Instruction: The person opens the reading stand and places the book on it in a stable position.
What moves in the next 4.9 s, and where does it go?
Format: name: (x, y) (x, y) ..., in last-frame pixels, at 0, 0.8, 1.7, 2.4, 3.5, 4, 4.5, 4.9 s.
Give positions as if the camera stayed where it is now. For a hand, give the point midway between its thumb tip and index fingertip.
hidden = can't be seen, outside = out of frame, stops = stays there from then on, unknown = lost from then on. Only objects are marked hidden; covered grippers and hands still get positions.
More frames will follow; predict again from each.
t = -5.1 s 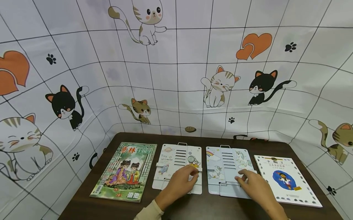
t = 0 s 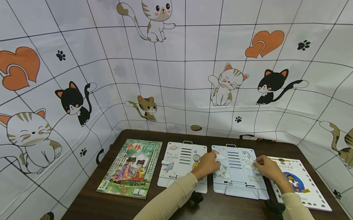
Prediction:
light blue unicorn reading stand: (237, 171) (238, 164) (241, 162) (239, 161) (229, 156) stops
left hand: (214, 160) (213, 150) (215, 146) (216, 140) (216, 130) (221, 135) (238, 150) (235, 151)
right hand: (253, 161) (259, 154) (265, 158) (261, 167) (237, 166) (236, 164) (237, 166) (245, 157)

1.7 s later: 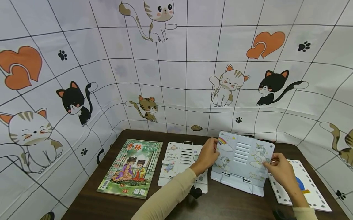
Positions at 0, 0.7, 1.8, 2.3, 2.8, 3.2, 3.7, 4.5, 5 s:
light blue unicorn reading stand: (241, 163) (240, 162) (230, 156) (230, 156) (229, 155) (230, 156) (230, 155) (230, 154) (234, 153)
left hand: (215, 146) (216, 140) (216, 131) (222, 136) (238, 150) (236, 152) (236, 152) (236, 153) (235, 155)
right hand: (265, 159) (261, 167) (237, 166) (236, 164) (238, 166) (246, 157) (257, 152) (260, 153) (265, 157)

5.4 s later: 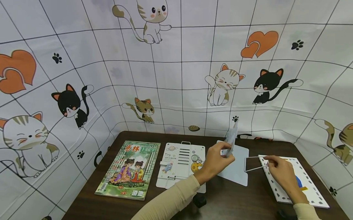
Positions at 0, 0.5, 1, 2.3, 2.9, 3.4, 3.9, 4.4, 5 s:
light blue unicorn reading stand: (232, 153) (234, 153) (235, 154) (233, 155) (234, 157) (235, 158) stops
left hand: (229, 151) (224, 146) (218, 141) (214, 138) (214, 143) (215, 147) (215, 147) (212, 148) (218, 154)
right hand: (265, 159) (257, 164) (246, 169) (238, 169) (238, 169) (238, 168) (263, 155) (267, 148) (267, 141)

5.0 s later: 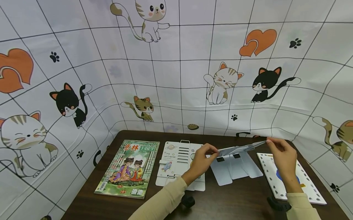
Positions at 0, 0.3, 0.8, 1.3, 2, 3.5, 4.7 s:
light blue unicorn reading stand: (236, 158) (238, 158) (239, 159) (241, 157) (241, 158) (242, 162) (241, 160)
left hand: (217, 153) (224, 161) (238, 169) (247, 170) (226, 142) (228, 141) (219, 140)
right hand: (265, 139) (262, 134) (252, 126) (245, 123) (261, 152) (264, 165) (269, 152)

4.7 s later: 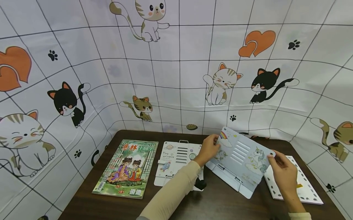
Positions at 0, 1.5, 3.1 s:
light blue unicorn reading stand: (239, 161) (234, 149) (226, 147)
left hand: (218, 140) (208, 139) (251, 176)
right hand: (267, 152) (260, 136) unknown

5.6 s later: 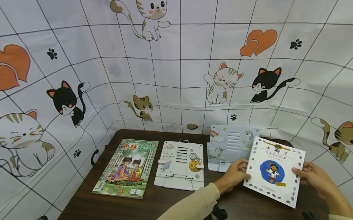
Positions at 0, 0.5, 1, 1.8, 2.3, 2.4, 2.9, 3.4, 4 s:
white book with a blue circle on the cover: (274, 172) (262, 160) (250, 149) (239, 136) (239, 136) (238, 137) (236, 141) (235, 145) (234, 147)
left hand: (248, 170) (241, 153) (231, 145) (221, 134) (221, 134) (221, 135) (218, 139) (215, 141) (214, 143)
right hand: (290, 166) (279, 153) (266, 140) (254, 128) (254, 129) (254, 130) (251, 133) (249, 137) (250, 140)

